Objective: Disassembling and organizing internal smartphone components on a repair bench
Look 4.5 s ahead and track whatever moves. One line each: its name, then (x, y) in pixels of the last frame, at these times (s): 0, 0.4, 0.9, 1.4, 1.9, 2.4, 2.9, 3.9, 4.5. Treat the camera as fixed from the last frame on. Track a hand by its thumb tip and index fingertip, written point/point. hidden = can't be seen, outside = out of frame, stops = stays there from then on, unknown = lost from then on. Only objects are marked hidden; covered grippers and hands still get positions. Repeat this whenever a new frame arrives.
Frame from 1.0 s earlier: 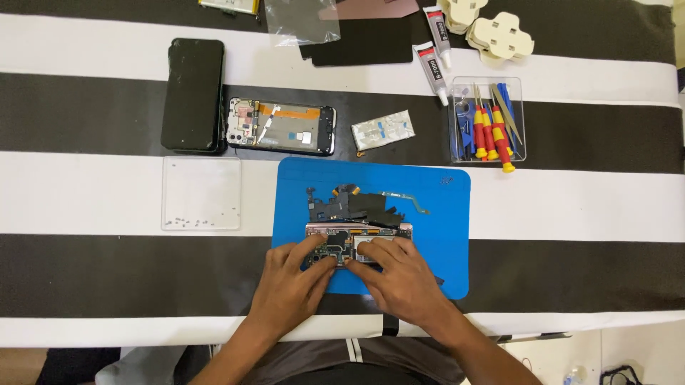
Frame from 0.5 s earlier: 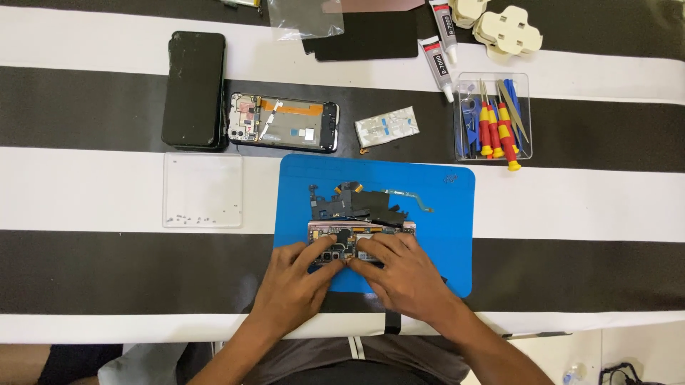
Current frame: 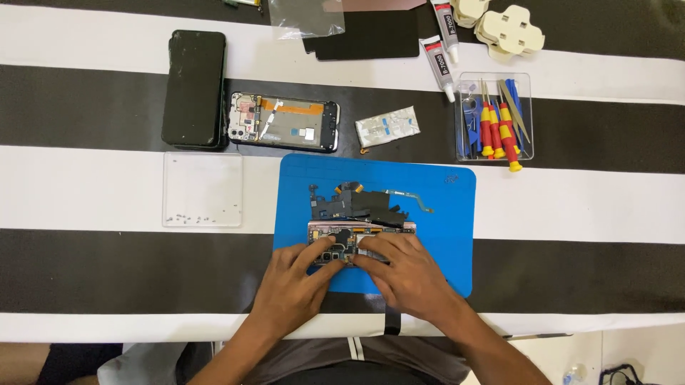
right hand: (367, 270)/(354, 258) (368, 269)/(352, 258) (366, 271)/(358, 256) (356, 269)/(348, 255) (362, 270)/(347, 255) (365, 271)/(351, 260) (368, 267)/(362, 257) (357, 262)/(352, 242) (368, 263)/(365, 255)

